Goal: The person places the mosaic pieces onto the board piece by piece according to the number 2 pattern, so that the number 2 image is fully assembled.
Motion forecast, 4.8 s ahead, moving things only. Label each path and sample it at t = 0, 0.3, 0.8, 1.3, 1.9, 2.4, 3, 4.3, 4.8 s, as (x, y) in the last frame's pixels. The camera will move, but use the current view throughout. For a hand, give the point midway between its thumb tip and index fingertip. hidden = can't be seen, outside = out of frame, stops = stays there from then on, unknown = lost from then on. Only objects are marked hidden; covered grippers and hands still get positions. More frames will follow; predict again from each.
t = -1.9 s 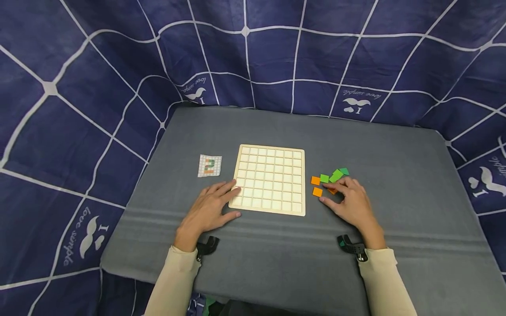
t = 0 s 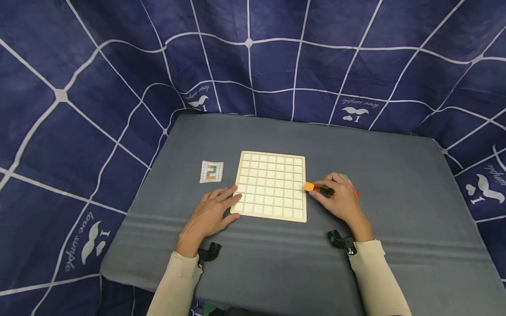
orange square tile: (309, 187) (298, 179) (277, 169) (266, 165) stops
right hand: (311, 191) (299, 183) (277, 172) (266, 167) (262, 166) (262, 165) (264, 165) (298, 165) (323, 170)

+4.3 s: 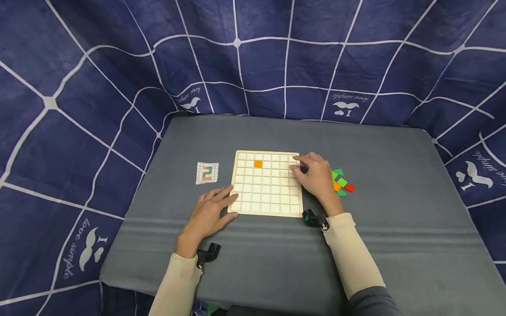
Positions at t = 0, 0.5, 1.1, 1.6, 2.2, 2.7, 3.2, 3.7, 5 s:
light green square tile: (342, 182) (342, 182) (342, 182) (342, 182) (343, 181) (343, 182) (345, 179) (338, 172) (285, 158)
right hand: (291, 162) (316, 166) (349, 177) (348, 183) (346, 184) (346, 185) (348, 183) (342, 175) (286, 161)

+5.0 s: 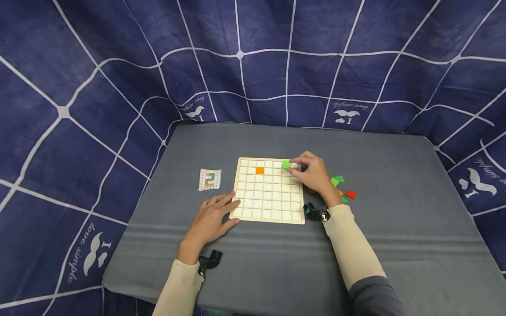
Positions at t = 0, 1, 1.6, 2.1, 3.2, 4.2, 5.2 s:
light green square tile: (286, 164) (269, 171) stops
right hand: (287, 167) (268, 172) (267, 171) (268, 171) (304, 173) (348, 188) (343, 202)

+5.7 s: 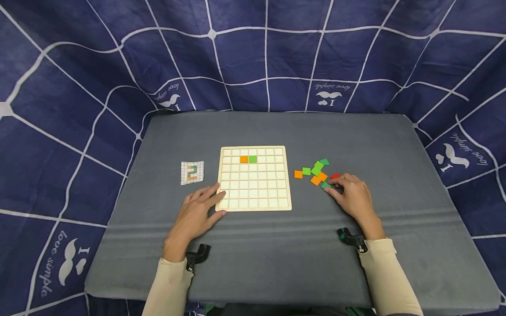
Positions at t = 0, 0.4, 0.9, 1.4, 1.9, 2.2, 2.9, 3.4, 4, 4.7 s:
dark green quarter-circle tile: (326, 185) (323, 188) (325, 186) (323, 185) (322, 186) (320, 187) (300, 168) (278, 157) (263, 156) (261, 158)
right hand: (327, 189) (326, 193) (328, 191) (324, 189) (323, 190) (322, 191) (301, 172) (278, 160) (261, 159) (258, 160)

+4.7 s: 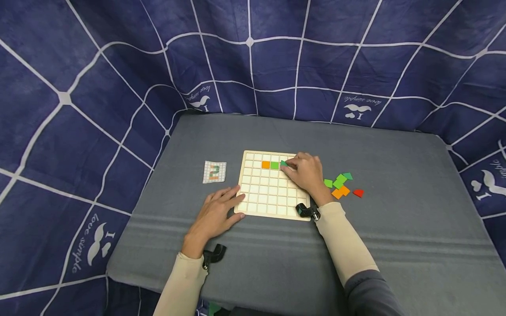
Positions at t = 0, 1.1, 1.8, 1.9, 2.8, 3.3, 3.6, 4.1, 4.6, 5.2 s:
right hand: (281, 166) (282, 167) (288, 166) (290, 166) (323, 166) (327, 178) (330, 181) stops

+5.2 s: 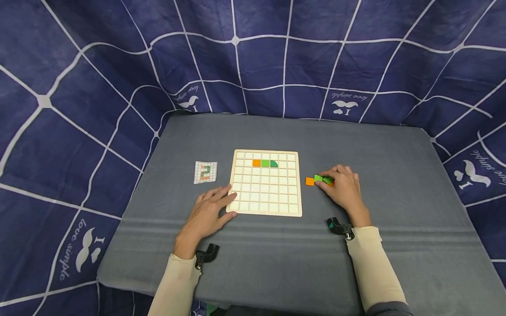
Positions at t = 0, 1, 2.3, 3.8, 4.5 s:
light green square tile: (319, 178) (314, 174) (289, 165) (273, 171) (273, 171)
right hand: (318, 180) (314, 175) (287, 167) (271, 173) (271, 174)

